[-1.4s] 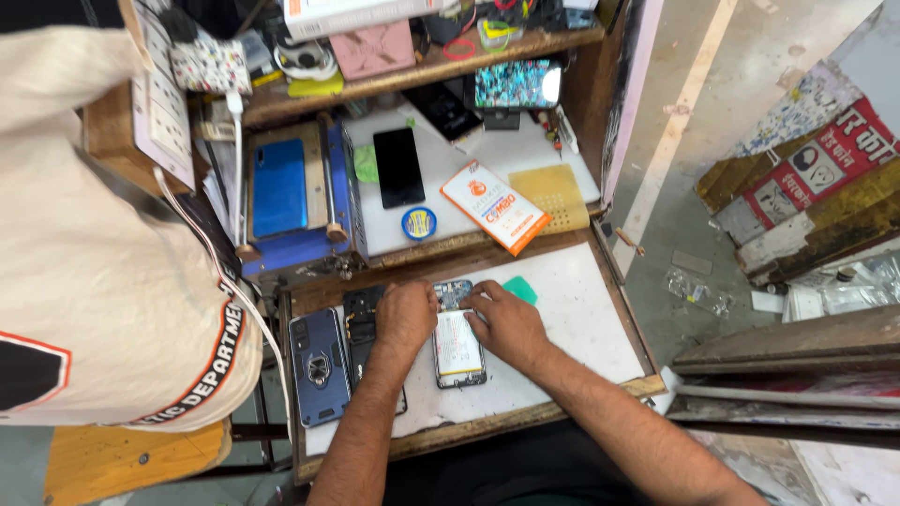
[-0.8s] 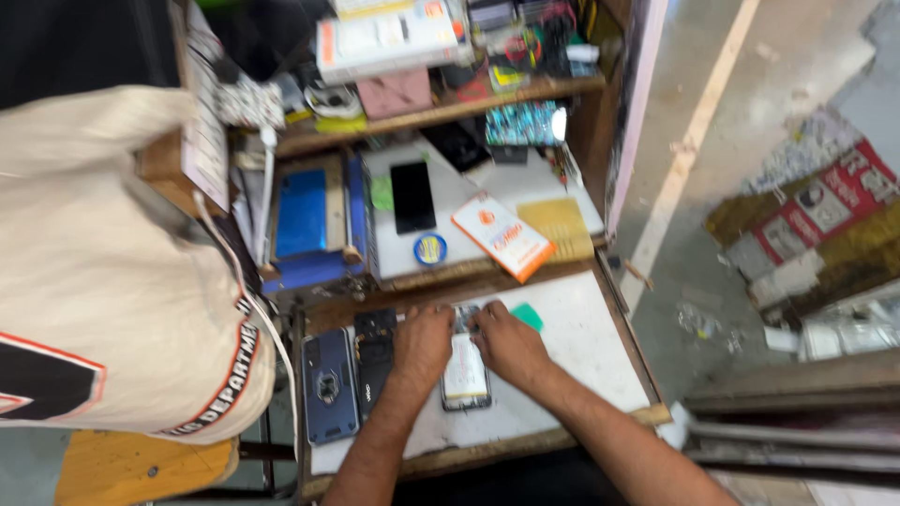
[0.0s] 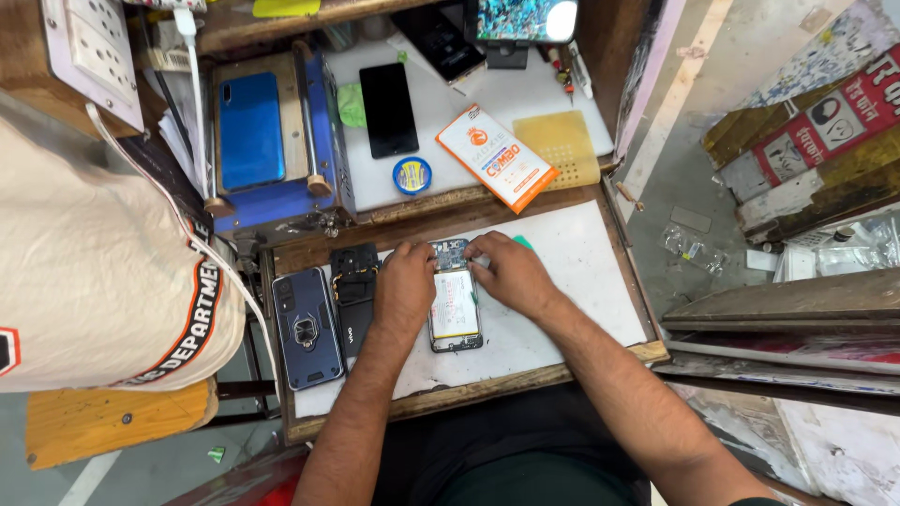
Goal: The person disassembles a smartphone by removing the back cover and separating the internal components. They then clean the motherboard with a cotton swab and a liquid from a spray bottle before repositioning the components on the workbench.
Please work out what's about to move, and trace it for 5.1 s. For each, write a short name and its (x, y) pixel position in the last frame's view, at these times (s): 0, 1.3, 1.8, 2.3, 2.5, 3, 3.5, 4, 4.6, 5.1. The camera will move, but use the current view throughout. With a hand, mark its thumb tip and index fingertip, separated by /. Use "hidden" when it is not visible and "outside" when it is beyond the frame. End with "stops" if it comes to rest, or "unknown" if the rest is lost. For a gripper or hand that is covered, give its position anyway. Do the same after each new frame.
opened phone chassis with white battery: (454, 297) (450, 297) (446, 288) (448, 303) (451, 309) (456, 317) (448, 320) (446, 320) (447, 319) (458, 316)
blue phone motherboard: (450, 254) (444, 256) (442, 253) (453, 266) (460, 272) (470, 277) (469, 281) (467, 282) (467, 282) (464, 293)
left hand: (436, 260)/(432, 254) (415, 299)/(402, 277) (482, 328)/(451, 294) (462, 349)/(446, 311) (455, 351)/(442, 311) (456, 290)/(456, 268) (458, 288)/(449, 275) (451, 295)/(448, 273) (454, 293)/(450, 272) (443, 298)/(449, 280)
right hand: (471, 269)/(469, 256) (462, 269)/(461, 262) (462, 271)/(459, 263) (472, 284)/(467, 279) (479, 298)/(474, 291) (495, 314)/(482, 297) (483, 320)/(479, 300) stops

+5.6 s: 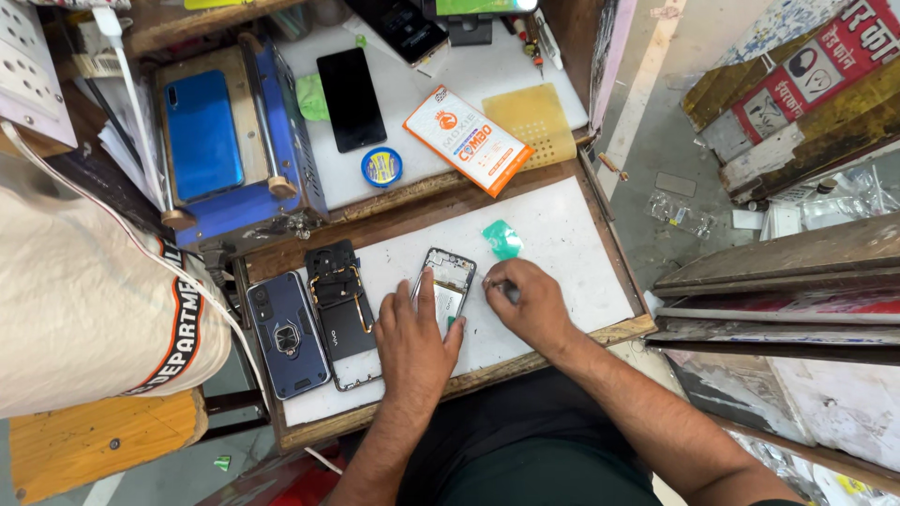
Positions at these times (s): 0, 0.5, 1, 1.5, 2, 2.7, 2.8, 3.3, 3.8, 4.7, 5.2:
opened phone chassis with white battery: (444, 298) (399, 276) (399, 276) (399, 276) (399, 276) (399, 276) (399, 276) (411, 275) (408, 258) stops
blue phone motherboard: (502, 287) (481, 282) (468, 291) (446, 286) (406, 282) (430, 283) (435, 284) (483, 226) (464, 263) stops
left hand: (461, 324)/(426, 272) (461, 296)/(443, 258) (462, 303)/(454, 269) (443, 295)/(434, 278) (414, 290)/(401, 278) (424, 297)/(411, 276) (427, 294)/(414, 274) (441, 306)/(422, 264) (450, 272)/(444, 243) (447, 277)/(463, 270) (450, 277)/(459, 265)
right hand: (489, 287)/(493, 282) (497, 282)/(490, 267) (477, 290)/(475, 283) (457, 284)/(459, 271) (427, 289)/(427, 271) (382, 261)/(379, 259) (406, 255)/(402, 257) (493, 229)/(490, 224) (479, 257)/(468, 237) (491, 240)/(487, 262) (473, 276)/(473, 264)

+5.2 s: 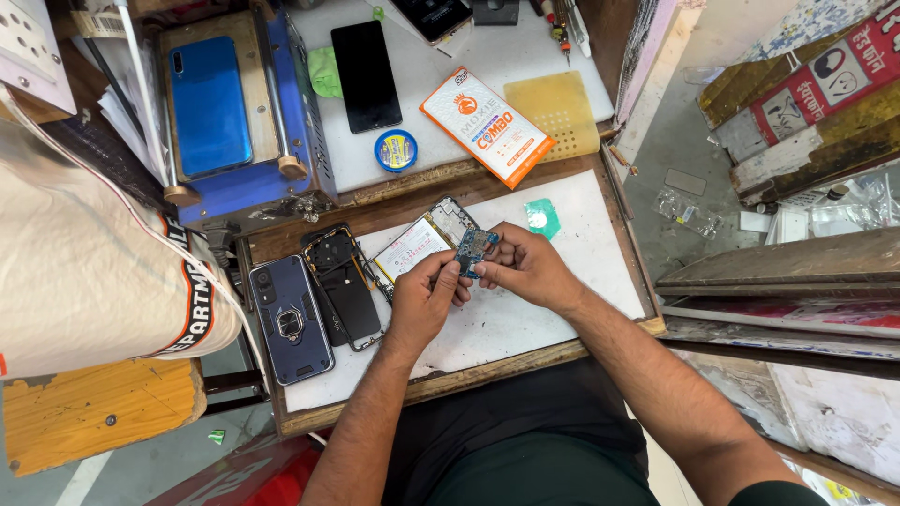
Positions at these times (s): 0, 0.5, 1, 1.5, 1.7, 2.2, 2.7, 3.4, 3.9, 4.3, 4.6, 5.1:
blue phone motherboard: (477, 252) (482, 251) (482, 263) (483, 258) (483, 266) (474, 275) (473, 280) (472, 271) (472, 265) (489, 238) (473, 249) (476, 256)
clear spray bottle: hidden hidden hidden hidden hidden hidden hidden hidden (461, 214) (471, 291) (441, 325) (433, 306)
left hand: (457, 267)/(466, 255) (466, 275)/(467, 245) (466, 271)/(457, 252) (465, 267)/(454, 239) (463, 270)/(463, 248) (448, 258)/(448, 246) (395, 26)/outside outside (454, 199)/(451, 141) (482, 306)/(467, 261) (451, 324)/(424, 261) (452, 313)/(414, 261)
right hand: (480, 266)/(481, 255) (490, 258)/(481, 248) (493, 251)/(481, 238) (511, 209)/(459, 217) (507, 219)/(474, 220) (480, 242)/(477, 241) (471, 251)/(469, 249) (443, 207)/(441, 213) (463, 276)/(460, 240) (468, 252)/(457, 209) (486, 220)/(460, 212) (497, 225)/(457, 220)

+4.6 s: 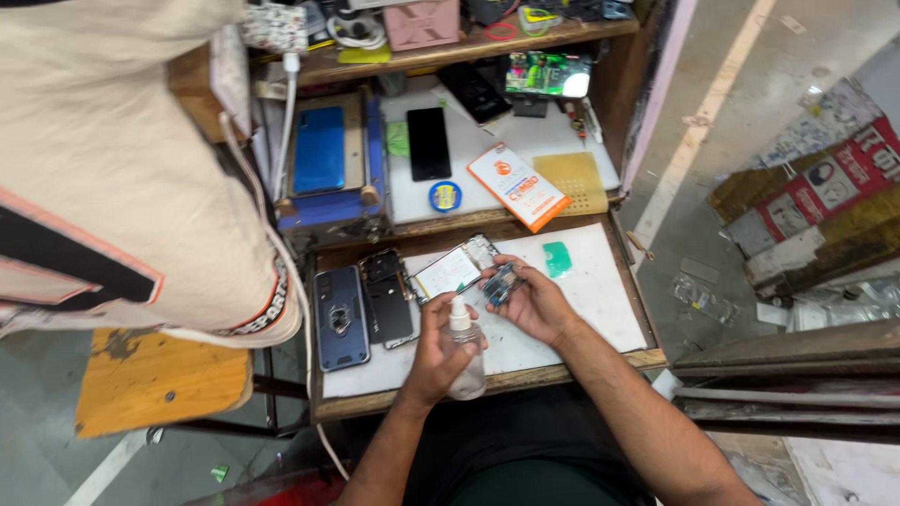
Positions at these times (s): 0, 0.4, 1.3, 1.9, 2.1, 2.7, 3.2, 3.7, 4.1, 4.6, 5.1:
blue phone motherboard: (499, 284) (501, 293) (504, 293) (504, 295) (507, 296) (517, 296) (512, 297) (511, 299) (513, 307) (508, 303) (519, 314)
clear spray bottle: (464, 351) (459, 334) (481, 331) (479, 337) (484, 336) (482, 171) (461, 99) (463, 115) stops
left hand: (475, 345)/(456, 290) (475, 340)/(447, 290) (496, 331)/(493, 293) (490, 341)/(487, 301) (496, 344)/(492, 305) (502, 183)/(478, 128) (482, 106)/(450, 40) (575, 129)/(581, 107) (584, 126)/(586, 111) (579, 138)/(582, 114) (610, 146)/(587, 118)
right hand: (513, 260)/(491, 252) (521, 268)/(486, 261) (531, 266)/(485, 265) (526, 270)/(487, 265) (528, 269)/(491, 271) (524, 265)/(498, 272) (517, 266)/(491, 271) (518, 267)/(492, 273) stops

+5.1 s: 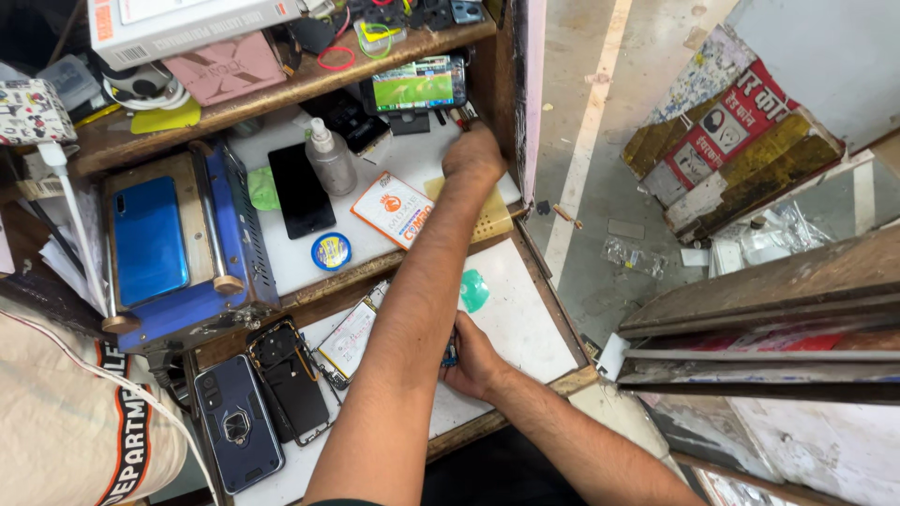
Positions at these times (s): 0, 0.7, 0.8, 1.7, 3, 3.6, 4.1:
blue phone motherboard: (451, 349) (442, 340) (440, 339) (434, 342) (454, 330) (453, 328) (445, 338)
white cleaning brush: (480, 127) (479, 125) (484, 133) (428, 360) (435, 352) (439, 347) (431, 323)
left hand: (507, 152)/(479, 124) (498, 140)/(496, 104) (505, 156)/(505, 126) (427, 403)/(409, 375) (432, 404)/(427, 355) stops
right hand: (444, 303)/(415, 318) (443, 306)/(419, 326) (442, 305)/(419, 322) (433, 304)/(410, 322) (454, 292)/(425, 281) (455, 290)/(425, 277) (452, 291)/(418, 281)

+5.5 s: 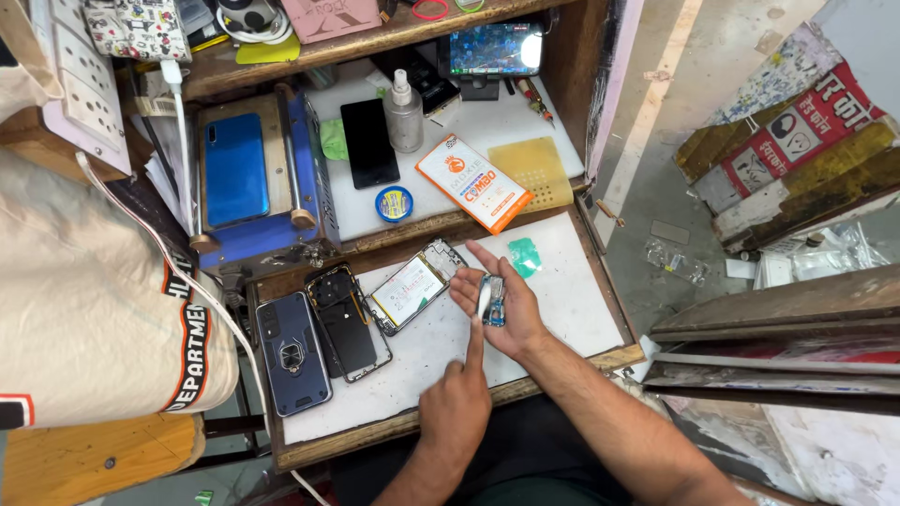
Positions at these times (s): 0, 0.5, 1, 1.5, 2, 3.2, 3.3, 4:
white cleaning brush: (481, 305) (485, 301) (493, 314) (478, 286) (476, 313) (482, 289) (482, 312) (483, 313)

